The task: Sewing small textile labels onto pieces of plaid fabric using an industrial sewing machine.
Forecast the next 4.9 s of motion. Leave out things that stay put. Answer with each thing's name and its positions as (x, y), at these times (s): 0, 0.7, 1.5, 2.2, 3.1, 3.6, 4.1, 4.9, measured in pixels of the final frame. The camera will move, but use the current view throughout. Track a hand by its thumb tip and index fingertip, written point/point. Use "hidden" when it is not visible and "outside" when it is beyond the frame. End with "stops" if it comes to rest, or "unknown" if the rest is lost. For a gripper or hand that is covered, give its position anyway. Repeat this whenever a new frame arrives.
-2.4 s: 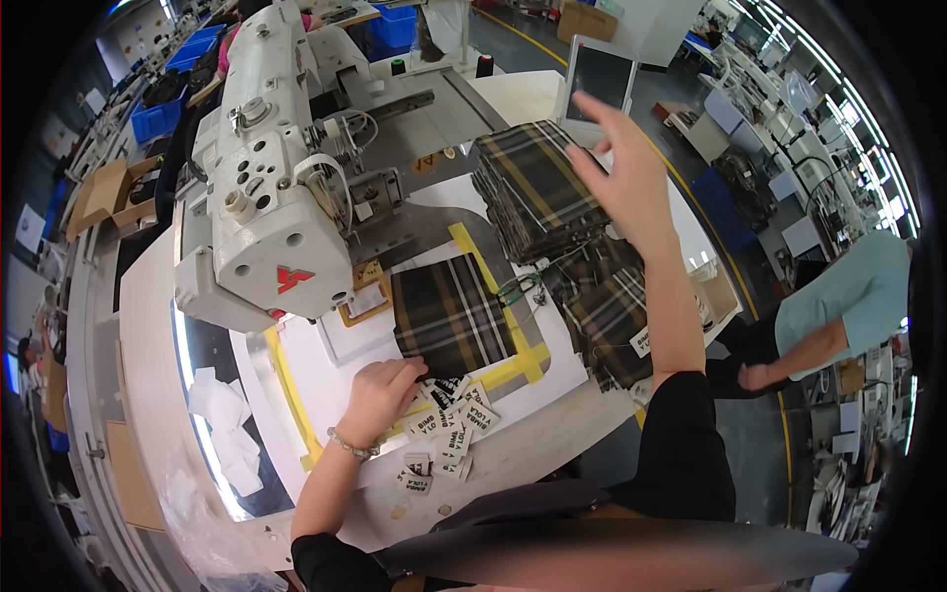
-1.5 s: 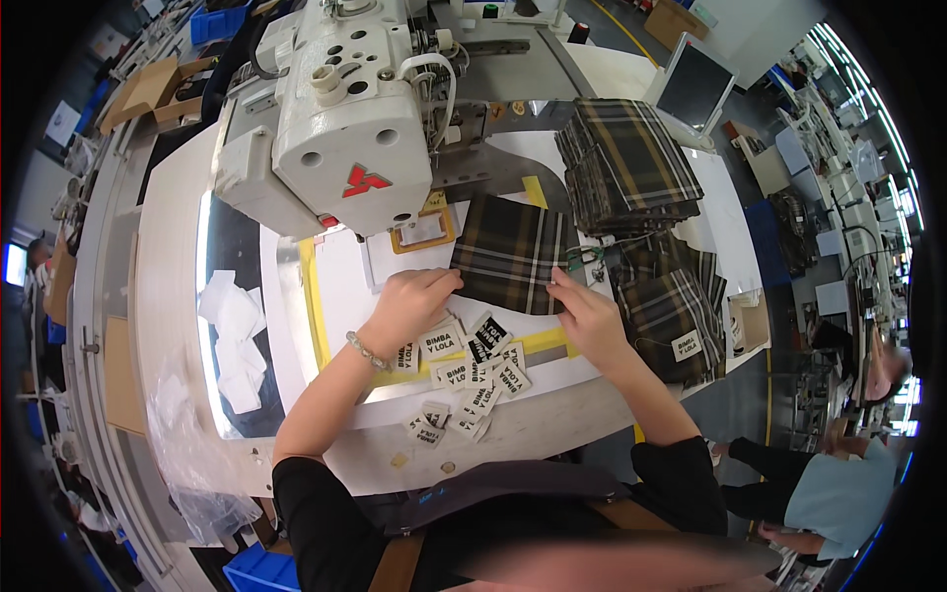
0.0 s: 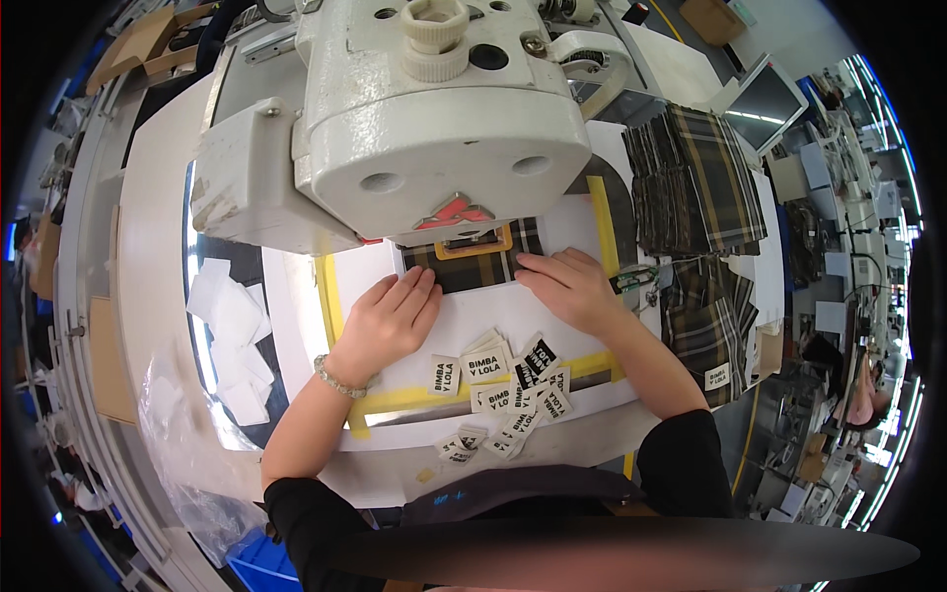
left hand: (417, 302)/(430, 284) (410, 299)/(422, 282) (418, 315)/(434, 292) (426, 321)/(438, 303) (425, 316)/(432, 301) (411, 298)/(418, 279) (402, 267)/(401, 237) (405, 273)/(405, 241)
right hand: (535, 284)/(524, 274) (535, 283)/(527, 272) (535, 285)/(531, 274) (538, 280)/(534, 270) (531, 289)/(532, 283) (523, 259)/(520, 241) (516, 256)/(514, 217) (528, 263)/(521, 239)

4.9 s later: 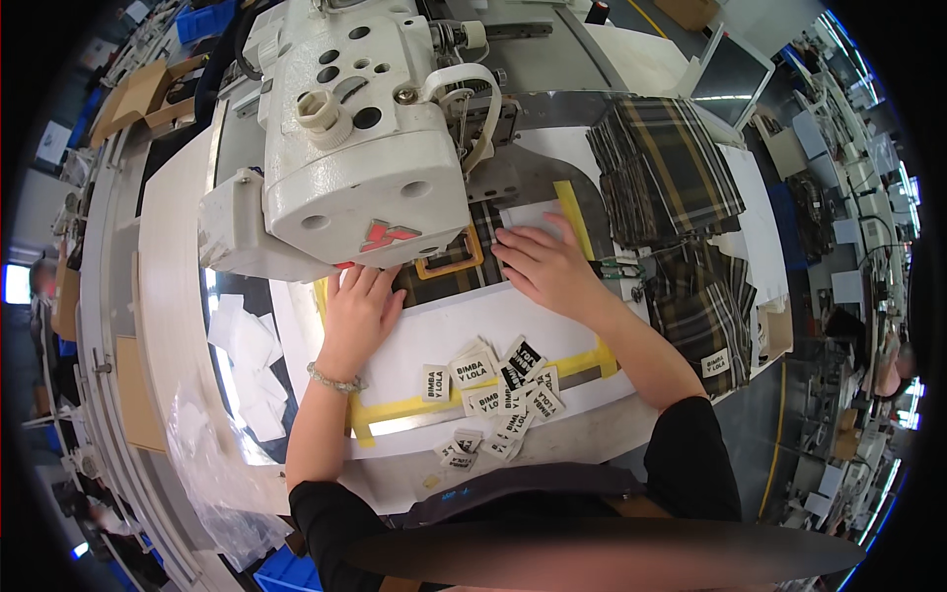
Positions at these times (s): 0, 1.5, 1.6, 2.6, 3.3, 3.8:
pile of white and black labels: (496, 394) (494, 394) (490, 388) (489, 387) (486, 374) (479, 379)
left hand: (397, 293)/(393, 263) (477, 444)/(504, 430) (491, 442)/(527, 430) (497, 439)/(519, 431) (471, 396)/(476, 367) (511, 464)/(509, 443)
right hand: (509, 271)/(500, 249) (533, 422)/(513, 381) (522, 427)/(496, 390) (513, 426)/(488, 403) (509, 366)/(502, 334) (511, 370)/(502, 342)

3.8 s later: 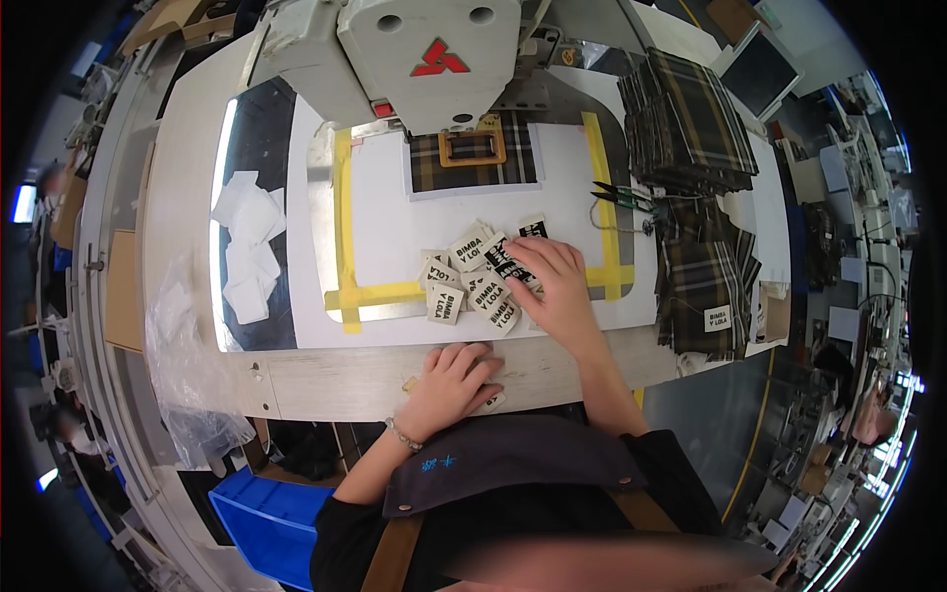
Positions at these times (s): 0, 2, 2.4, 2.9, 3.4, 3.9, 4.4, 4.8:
white BIMBA Y LOLA label: (490, 397) (484, 174) (485, 162) (480, 164) (471, 177) (468, 197) (465, 199) (482, 184)
left hand: (497, 389)/(500, 363) (480, 200)/(477, 188) (463, 208)/(483, 184) (466, 222)/(492, 202) (460, 212)/(476, 195) (454, 214)/(458, 202) stops
right hand: (515, 280)/(511, 247) (489, 191)/(476, 169) (499, 180)/(500, 172) (506, 176)/(496, 161) (487, 201)/(480, 190) (485, 216)/(480, 197) (485, 217)/(482, 209) (494, 197)/(487, 184)

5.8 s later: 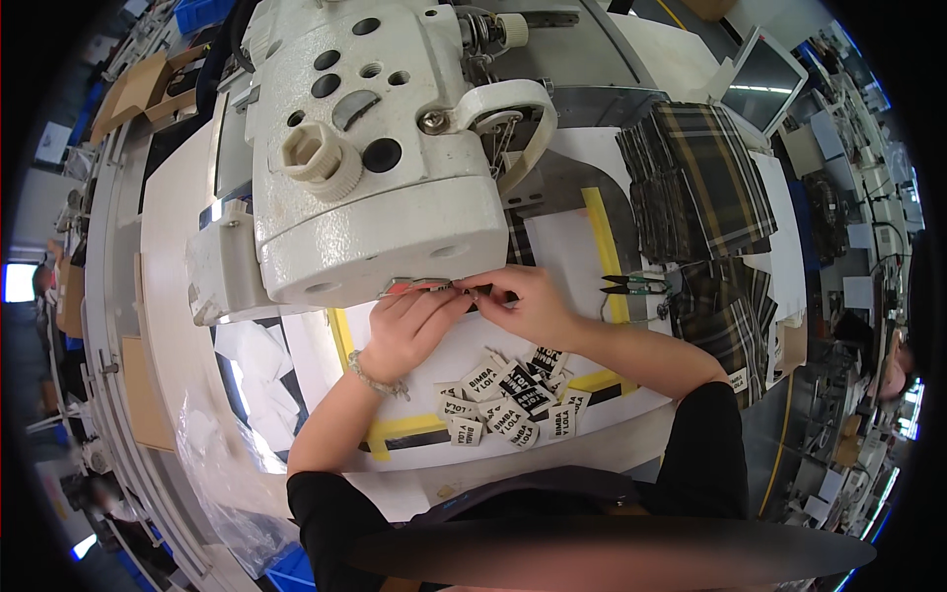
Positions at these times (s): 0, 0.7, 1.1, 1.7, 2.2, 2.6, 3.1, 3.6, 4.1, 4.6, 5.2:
white BIMBA Y LOLA label: (475, 293) (452, 279) (443, 270) (453, 271) (458, 264) (448, 270) (452, 260) stops
left hand: (446, 315)/(463, 296) (442, 316)/(453, 305) (440, 317)/(455, 301) (444, 327)/(455, 298) (449, 316)/(458, 292) (458, 321)/(467, 314) (448, 298)/(447, 294) (380, 286)/(379, 285) (422, 282)/(426, 252) (427, 282)/(421, 243) (426, 276)/(419, 248)
right hand: (478, 304)/(459, 282) (471, 294)/(468, 288) (470, 289)/(466, 281) (496, 290)/(475, 264) (508, 290)/(487, 272) (479, 286)/(463, 277) (475, 287)/(457, 273) (474, 276)/(460, 269) stops

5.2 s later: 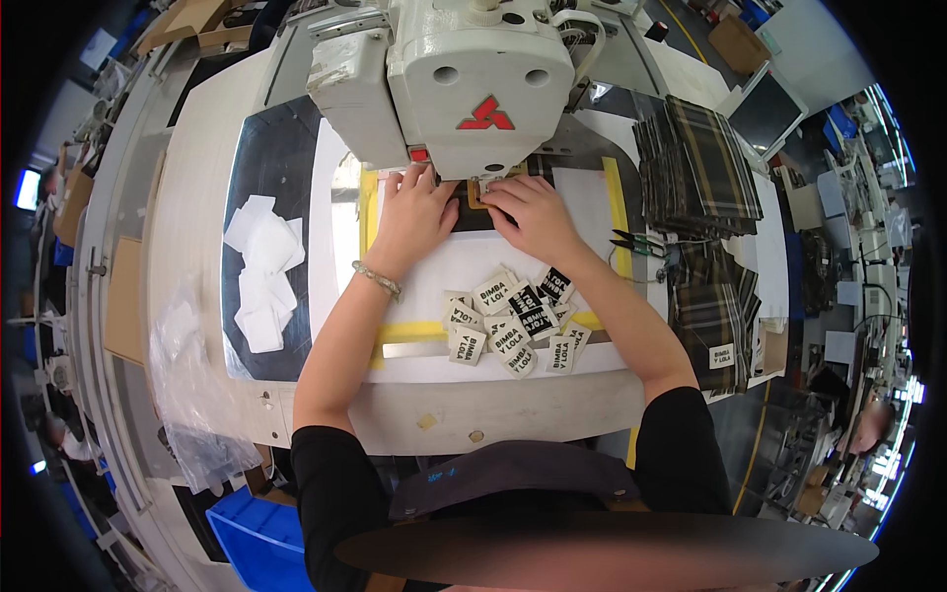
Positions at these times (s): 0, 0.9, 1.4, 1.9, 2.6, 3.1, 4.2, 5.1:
white BIMBA Y LOLA label: (484, 189) (482, 196) (482, 201) (485, 197) (483, 199) hidden (464, 196) (467, 202)
left hand: (454, 205)/(453, 180) (443, 200)/(443, 185) (446, 207)/(441, 193) (444, 204)/(446, 189) (442, 206)/(443, 193) (428, 202)/(427, 187) (407, 212)/(415, 192) (463, 246)/(476, 231)
right hand: (494, 213)/(487, 199) (489, 219)/(484, 195) (498, 240)/(489, 217) (494, 229)/(490, 205) (493, 225)/(487, 206) (496, 203)/(490, 188) (490, 266)/(476, 263) (511, 212)/(503, 203)

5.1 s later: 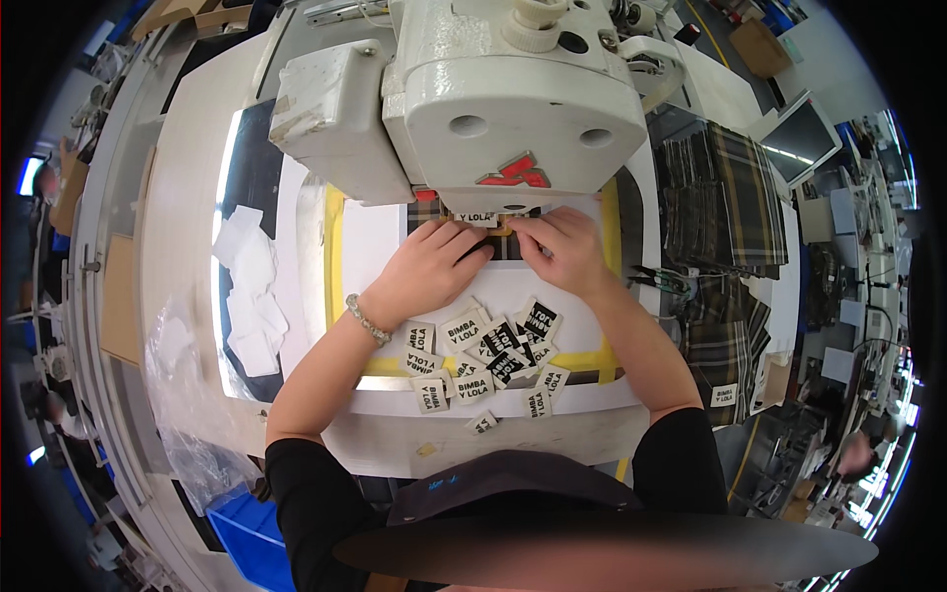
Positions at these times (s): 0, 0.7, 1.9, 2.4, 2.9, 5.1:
white BIMBA Y LOLA label: (475, 216) (491, 221) hidden hidden (483, 226) (501, 211)
left hand: (468, 267)/(484, 252) (480, 259)/(494, 233) (466, 257)/(477, 229) (457, 250)/(469, 229) (455, 249)/(473, 225) (431, 255)/(438, 230)
right hand: (523, 232)/(515, 225) (517, 235)/(506, 223) (498, 246)/(496, 232) (493, 251)/(489, 233) (502, 261)/(495, 249) (507, 296)/(502, 286)

